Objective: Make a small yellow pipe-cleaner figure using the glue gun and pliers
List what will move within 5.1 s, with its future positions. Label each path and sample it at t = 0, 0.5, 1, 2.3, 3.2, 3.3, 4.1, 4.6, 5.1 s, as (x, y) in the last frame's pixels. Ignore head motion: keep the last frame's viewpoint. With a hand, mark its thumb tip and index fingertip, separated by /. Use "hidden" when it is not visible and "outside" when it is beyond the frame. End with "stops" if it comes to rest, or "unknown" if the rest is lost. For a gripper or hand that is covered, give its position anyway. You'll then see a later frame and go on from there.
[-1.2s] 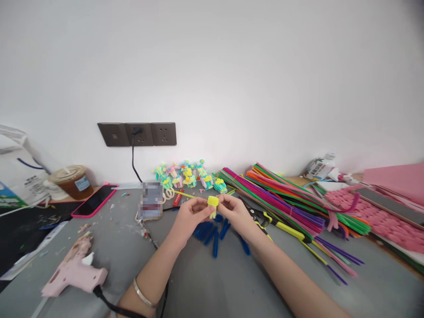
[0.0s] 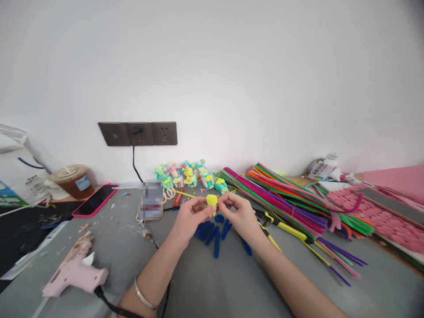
yellow pipe-cleaner figure: (212, 202) (211, 202) (206, 198) (192, 188) (199, 191) (200, 192) (205, 195) stops
pink hot glue gun: (74, 271) (74, 271) (74, 271) (230, 202) (247, 209) (247, 210) (247, 222) (246, 227) (241, 230)
left hand: (218, 206)/(214, 202) (215, 204)/(212, 200) (208, 198)/(207, 197) (190, 188)/(193, 185) (202, 192)/(202, 190) (204, 192)/(204, 191) (206, 194)/(207, 193) stops
right hand: (218, 202)/(219, 208) (219, 201)/(217, 205) (230, 193)/(226, 193) (220, 210)/(203, 213) (239, 214)/(228, 220) (240, 215)/(227, 220) (230, 228)/(230, 228) (227, 231)/(226, 222) (227, 236)/(223, 220)

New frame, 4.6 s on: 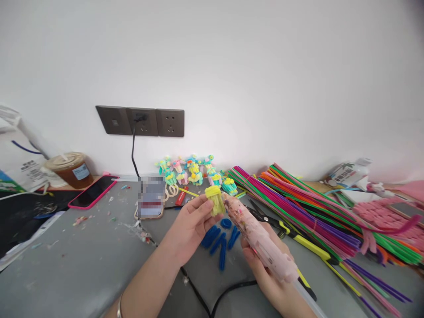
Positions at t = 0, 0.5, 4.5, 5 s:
yellow pipe-cleaner figure: (215, 199) (214, 198) (222, 213) (223, 214)
left hand: (216, 200)/(217, 197) (218, 201)/(216, 198) (226, 214)/(222, 212) (226, 213)/(226, 212)

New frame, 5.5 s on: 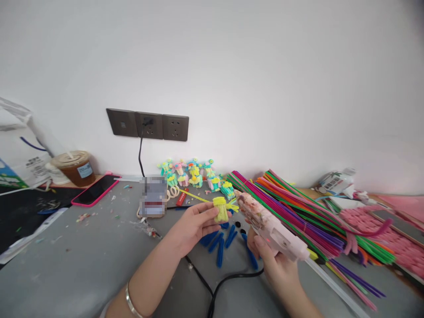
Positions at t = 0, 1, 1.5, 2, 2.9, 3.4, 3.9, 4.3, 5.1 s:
yellow pipe-cleaner figure: (221, 208) (218, 211) (217, 213) (220, 216) (223, 219) stops
pink hot glue gun: (270, 229) (293, 204) (296, 148) (259, 130) (173, 146) (147, 145) (119, 185) (97, 190) (81, 235)
left hand: (221, 208)/(223, 206) (221, 213)/(217, 210) (221, 218)/(216, 214) (220, 220)/(219, 216) (224, 226)/(224, 223) unknown
right hand: (253, 233)/(246, 232) (269, 210)/(273, 239) (274, 160)/(262, 177) (245, 146)/(235, 160) (165, 159)/(181, 177) (143, 160)/(159, 175) (109, 185)/(125, 186) (96, 204)/(115, 195) (96, 250)/(104, 220)

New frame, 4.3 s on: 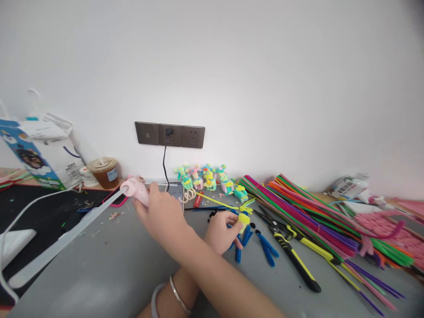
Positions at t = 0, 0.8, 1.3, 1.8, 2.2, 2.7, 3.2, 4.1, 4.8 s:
yellow pipe-cleaner figure: (243, 222) (242, 219) (242, 219) (243, 216) (240, 206) (239, 202) (236, 201) (230, 196) (224, 192)
pink hot glue gun: (136, 190) (120, 229) (128, 242) (134, 244) stops
black and yellow pliers: (285, 235) (285, 235) (285, 235) (285, 235) (285, 235) (287, 232) (299, 236) (327, 188) (247, 201)
left hand: (244, 223)/(244, 225) (241, 222)/(243, 222) (239, 223)/(241, 220) (240, 220)/(241, 215) (243, 209)/(240, 208) (243, 203)/(241, 206) (239, 202)/(237, 204) (234, 197)/(232, 200) (225, 193)/(226, 195)
right hand: (136, 201)/(148, 195) (132, 242)/(136, 217) (143, 248)/(142, 234) (177, 276)/(172, 276) (286, 195)/(276, 198) (285, 235)/(295, 239) (303, 248)/(310, 257) (333, 201)/(307, 209) (249, 215)/(252, 226)

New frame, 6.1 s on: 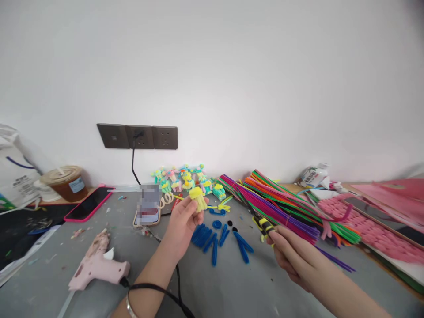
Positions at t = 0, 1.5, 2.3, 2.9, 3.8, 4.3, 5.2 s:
yellow pipe-cleaner figure: (198, 198) (211, 206) stops
left hand: (199, 199)/(203, 202) (215, 207)/(216, 205) (216, 208)/(216, 208) (214, 207)/(212, 206) (214, 207)/(212, 202) stops

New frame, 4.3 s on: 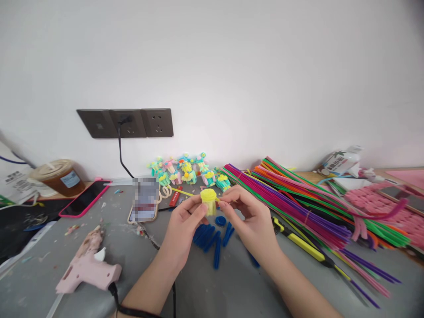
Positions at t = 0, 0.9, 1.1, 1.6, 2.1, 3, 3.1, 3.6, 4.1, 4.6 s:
yellow pipe-cleaner figure: (209, 201) (212, 202) (213, 202) (210, 202) (212, 205) (213, 204) (212, 203) (214, 203) (211, 202) (222, 212)
left hand: (211, 202)/(210, 197) (213, 204)/(213, 197) (213, 204)/(213, 197) (210, 203)/(210, 198) (210, 206)/(214, 199) (213, 204)/(216, 200) (213, 204)/(215, 199) (212, 204)/(212, 197) (211, 204)/(212, 198) (220, 213)/(226, 209)
right hand: (221, 201)/(222, 208) (222, 197)/(224, 205) (223, 197)/(226, 206) (221, 203)/(223, 210) (222, 204)/(220, 205) (220, 205)/(224, 207) (221, 204)/(224, 208) (223, 203)/(230, 212) (226, 203)/(222, 201) (229, 216)/(225, 205)

